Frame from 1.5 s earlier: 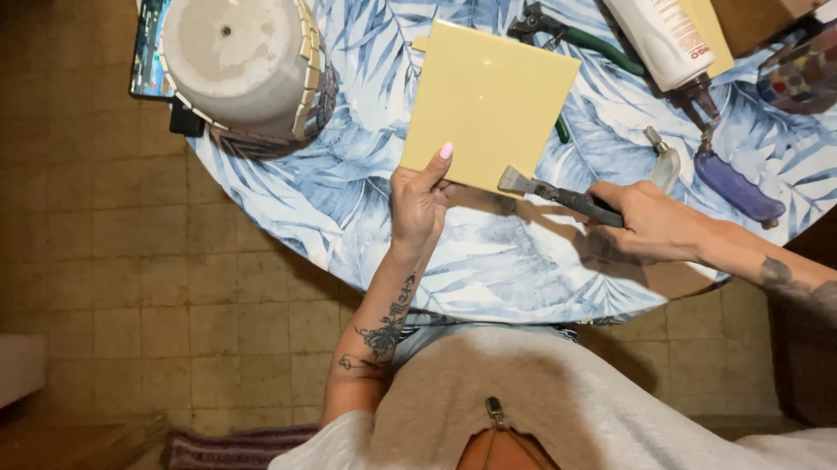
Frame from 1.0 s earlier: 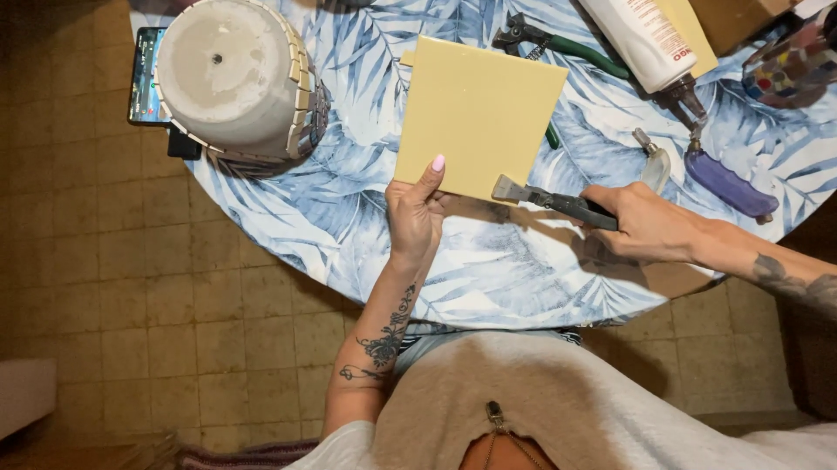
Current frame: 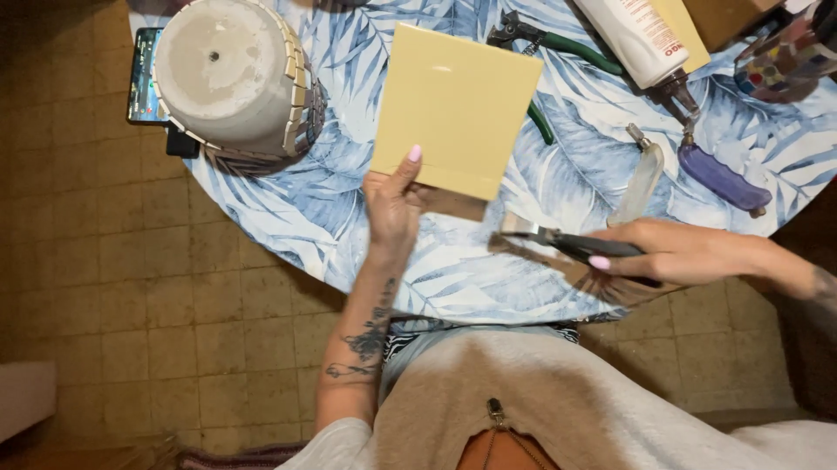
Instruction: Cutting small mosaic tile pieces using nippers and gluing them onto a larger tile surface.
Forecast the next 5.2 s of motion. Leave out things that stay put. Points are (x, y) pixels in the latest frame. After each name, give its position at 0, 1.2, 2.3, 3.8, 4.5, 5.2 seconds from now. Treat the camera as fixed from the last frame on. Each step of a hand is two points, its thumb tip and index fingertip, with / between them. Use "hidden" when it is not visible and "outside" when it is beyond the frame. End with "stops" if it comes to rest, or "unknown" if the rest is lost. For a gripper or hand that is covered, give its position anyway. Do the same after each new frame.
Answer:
large yellow square tile: (456, 111) (555, 156) (454, 184) (454, 195) stops
black-handled pliers: (575, 244) (685, 159) (596, 168) (576, 173) (573, 174) (566, 181)
long tapered yellow tile strip: (438, 179) (471, 188) hidden hidden hidden hidden
left hand: (419, 153)/(406, 203) (526, 219)/(501, 160) (421, 185)/(427, 166) (418, 198)/(424, 174) stops
right hand: (591, 265)/(603, 280) (609, 180)/(622, 163) (615, 200)/(629, 207) (594, 201)/(632, 202) (589, 205)/(627, 205) (597, 204)/(587, 206)

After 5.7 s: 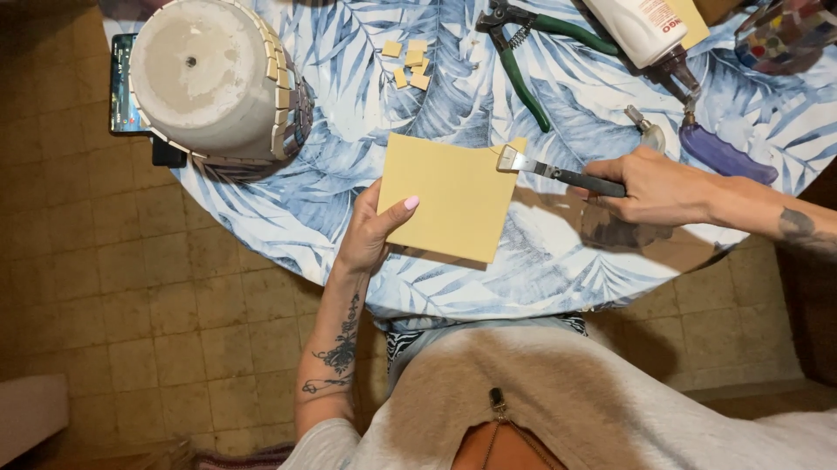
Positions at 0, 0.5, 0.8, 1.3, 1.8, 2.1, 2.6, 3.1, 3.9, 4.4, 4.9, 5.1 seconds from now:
large yellow square tile: (450, 197) (443, 210) (398, 214) (435, 188) (417, 119) (436, 92) (408, 45) (445, 88) (454, 103) (455, 104) (449, 109) (449, 110)
black-handled pliers: (562, 175) (566, 198) (571, 211) (532, 229) stops
green-handled tile nippers: (532, 43) (532, 43) (532, 43) (532, 43) (535, 1) outside (581, 1) (568, 122) (574, 145) (573, 147) (568, 145) (571, 136)
small triangular yellow tile shard: (515, 145) (501, 154) (492, 159) stops
left hand: (413, 202)/(418, 173) (414, 210)/(425, 189) (365, 215)/(372, 188) (412, 192)/(408, 159) (362, 116)/(389, 102) (419, 123)/(418, 91) (379, 52)/(362, 45) (418, 83)/(403, 61) (430, 98)/(416, 74) (428, 102)/(414, 76) (422, 108)/(408, 81) (422, 108)/(408, 81)
right hand: (599, 197)/(584, 203) (582, 221)/(562, 225) (595, 237)/(571, 198) (531, 182)/(537, 165) (538, 33)/(546, 45) (581, 42)/(615, 50) (574, 44)/(568, 46) (587, 141)/(570, 113) (598, 163)/(583, 131) (616, 154)/(599, 153) (585, 159)/(608, 153) (584, 155)/(587, 137)

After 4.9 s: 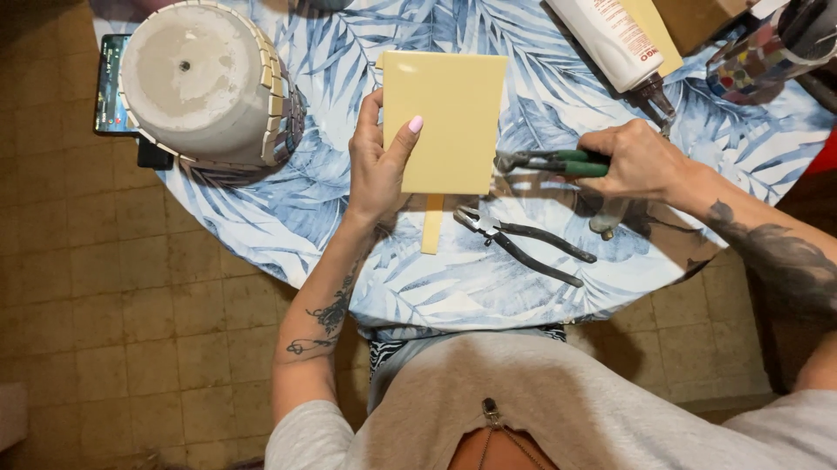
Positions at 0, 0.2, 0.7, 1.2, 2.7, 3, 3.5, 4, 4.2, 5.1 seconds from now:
large yellow square tile: (442, 123) (442, 124) (445, 127) (446, 129) (385, 171) (376, 177) (373, 184) (370, 188) (356, 193) (366, 200)
green-handled tile nippers: (555, 162) (557, 153) (555, 160) (555, 160) (725, 132) stops
small triangular yellow tile shard: (482, 172) (482, 172) (482, 172) (482, 172) (482, 172) (482, 172) (482, 172) (482, 172) (474, 169) (412, 89)
left hand: (416, 120)/(403, 94) (416, 120)/(403, 94) (418, 125)/(405, 96) (421, 125)/(407, 97) (349, 170)/(344, 147) (337, 179)/(334, 157) (333, 188)/(330, 166) (332, 195)/(329, 176) (322, 200)/(316, 180) (326, 207)/(319, 184)
right hand: (570, 176)/(592, 171) (569, 172)/(572, 155) (566, 178)/(562, 159) (566, 178)/(570, 166) (701, 134)/(745, 106) (519, 209)/(514, 193) (509, 210)/(504, 204) (522, 47)/(513, 56) (481, 169)/(483, 148) (503, 255)/(519, 216)

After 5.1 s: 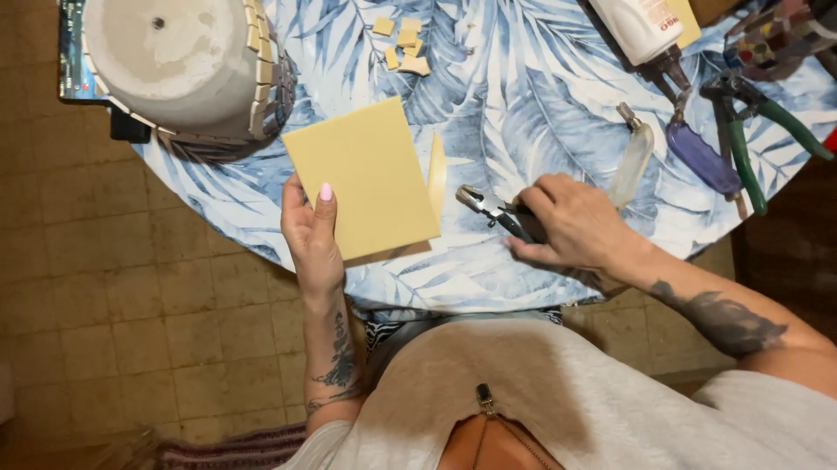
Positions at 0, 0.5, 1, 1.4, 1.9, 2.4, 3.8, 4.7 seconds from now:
large yellow square tile: (364, 179) (369, 145) (365, 129) (392, 129) (457, 61) (478, 37) outside (506, 25)
black-handled pliers: (513, 222) (495, 270) stops
left hand: (320, 187)/(313, 161) (326, 149)/(317, 124) (323, 131)/(317, 110) (355, 126)/(349, 104) (372, 80)/(364, 47) (417, 91)/(419, 62) (583, 28)/outside (451, 196)/(419, 181)
right hand: (507, 237)/(524, 196) (522, 287)/(480, 253) (502, 142)/(470, 102) (480, 41)/(482, 62) (502, 101)/(482, 104) (512, 82)/(494, 86) (718, 34)/(700, 3) (542, 41)/(556, 67)

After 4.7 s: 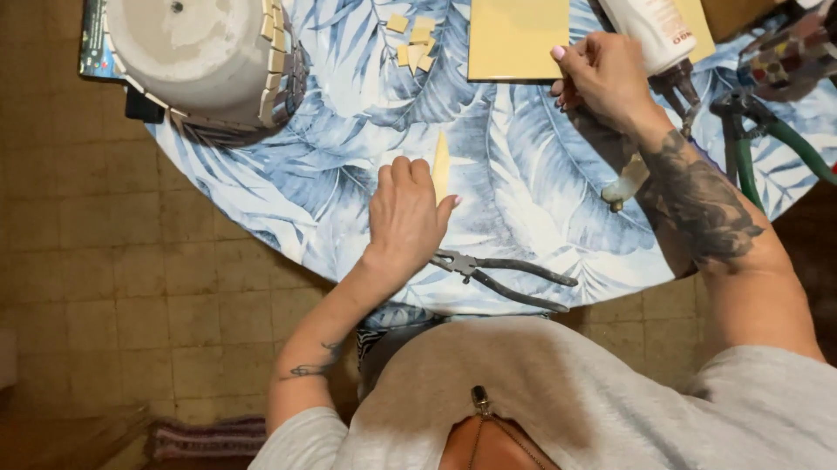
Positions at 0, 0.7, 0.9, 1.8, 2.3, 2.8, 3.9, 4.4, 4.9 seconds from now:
black-handled pliers: (498, 275) (494, 271) (507, 265) (644, 213) stops
green-handled tile nippers: (761, 133) (761, 133) (761, 133) (761, 133) (794, 133) outside (589, 142) (585, 121) (551, 134)
long tapered yellow tile strip: (441, 172) (478, 180) (477, 147) (506, 209) (516, 103) (467, 107) (403, 84) (405, 103) (421, 113)
left hand: (452, 195)/(422, 178) (451, 187)/(443, 179) (466, 162)/(455, 157) (499, 201)/(502, 209) (503, 100)/(500, 112) (475, 126)/(452, 93) (440, 100)/(431, 83) (448, 109)/(452, 111) (463, 125)/(462, 122)
right hand: (553, 47)/(565, 73) (497, 300)/(504, 248) (509, 279)/(518, 245) (696, 167)/(728, 154) (737, 162)/(763, 156) outside/(826, 184) (584, 205)/(579, 175) (605, 161)/(623, 114) (585, 153)/(580, 127)

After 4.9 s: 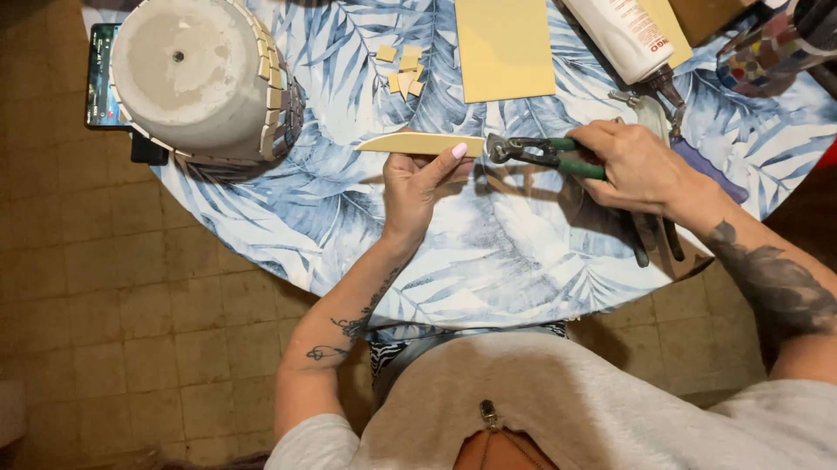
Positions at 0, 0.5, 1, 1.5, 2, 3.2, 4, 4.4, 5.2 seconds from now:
green-handled tile nippers: (547, 154) (542, 159) (542, 160) (546, 162) (551, 170) (558, 175) stops
long tapered yellow tile strip: (421, 144) (424, 148) (427, 151) (431, 151) (437, 157) stops
left hand: (459, 149)/(458, 146) (462, 156)/(462, 152) (464, 158)/(463, 155) (462, 153)/(464, 139) (468, 160)/(473, 146) (475, 166)/(482, 155) stops
right hand: (580, 166)/(572, 142) (583, 174)/(564, 143) (572, 168)/(565, 148) (574, 173)/(590, 168) (593, 182)/(604, 182) (586, 181)/(585, 171) (587, 180)/(604, 186) (584, 189)/(576, 172) (582, 186)/(584, 183)

